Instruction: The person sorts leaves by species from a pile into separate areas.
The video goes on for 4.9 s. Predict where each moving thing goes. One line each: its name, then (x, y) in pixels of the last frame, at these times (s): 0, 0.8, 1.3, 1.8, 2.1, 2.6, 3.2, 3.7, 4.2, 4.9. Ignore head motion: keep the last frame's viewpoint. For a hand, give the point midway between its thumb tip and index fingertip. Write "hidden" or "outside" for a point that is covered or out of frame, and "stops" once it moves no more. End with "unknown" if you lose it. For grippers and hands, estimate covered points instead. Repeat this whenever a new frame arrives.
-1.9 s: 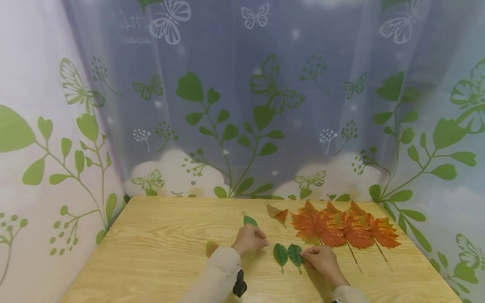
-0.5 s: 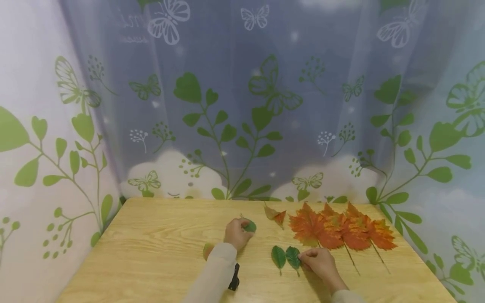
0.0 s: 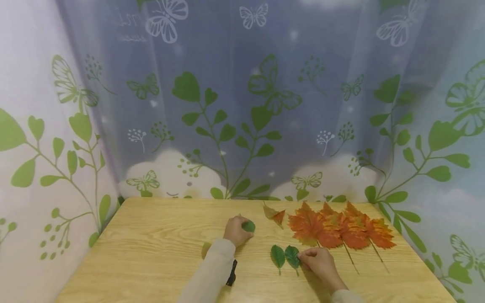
small green oval leaf: (249, 226) (248, 225) (244, 223) (247, 214) (250, 213) (258, 247) (264, 256) stops
left hand: (251, 223) (252, 222) (248, 220) (245, 210) (247, 206) (257, 231) (261, 241) (259, 240) (266, 262) (265, 264)

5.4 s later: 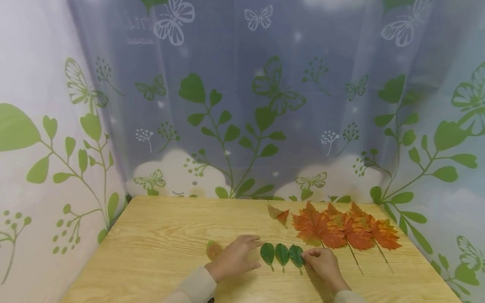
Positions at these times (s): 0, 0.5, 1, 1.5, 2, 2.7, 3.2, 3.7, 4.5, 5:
small curled orange-brown leaf: (214, 249) (214, 249) (214, 251) (213, 250) (209, 244) (225, 235) (236, 228) (243, 231) stops
left hand: (260, 249) (226, 246) (224, 251) (224, 249) (220, 242) (224, 233) (237, 230) (247, 232) stops

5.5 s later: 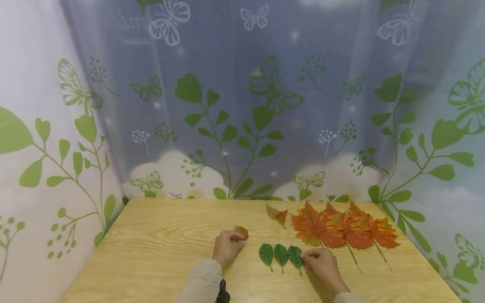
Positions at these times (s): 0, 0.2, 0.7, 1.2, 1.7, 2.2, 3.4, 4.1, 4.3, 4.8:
left hand: (245, 237) (245, 236) (244, 231) (263, 203) (280, 212) (281, 217) (281, 215) (277, 221) (277, 221) (277, 212)

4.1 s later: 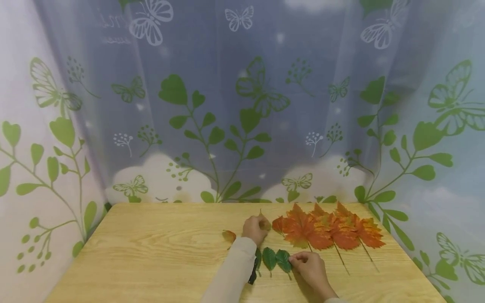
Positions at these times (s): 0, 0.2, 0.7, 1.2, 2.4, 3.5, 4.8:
small orange leaf with tan underside: (264, 222) (264, 222) (267, 219) (261, 215) (217, 239) (218, 241) (223, 239)
left hand: (266, 223) (265, 223) (265, 214) (258, 204) (215, 227) (213, 243) (222, 244)

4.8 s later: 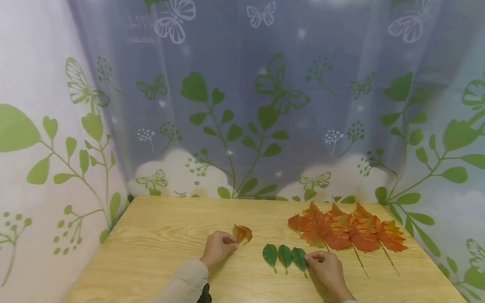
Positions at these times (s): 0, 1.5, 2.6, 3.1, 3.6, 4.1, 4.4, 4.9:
small red-orange leaf: (294, 222) (295, 223) (282, 213) (271, 223) (266, 226) (261, 224) (263, 225) (261, 219)
right hand: (303, 252) (297, 223) (284, 219) (272, 230) (266, 233) (266, 229) (267, 227) (261, 223)

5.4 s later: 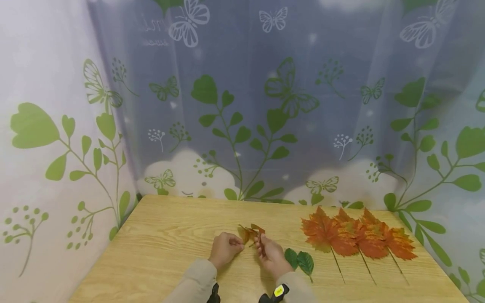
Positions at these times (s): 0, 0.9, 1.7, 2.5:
right hand: (259, 230) (254, 239) (252, 241) unknown

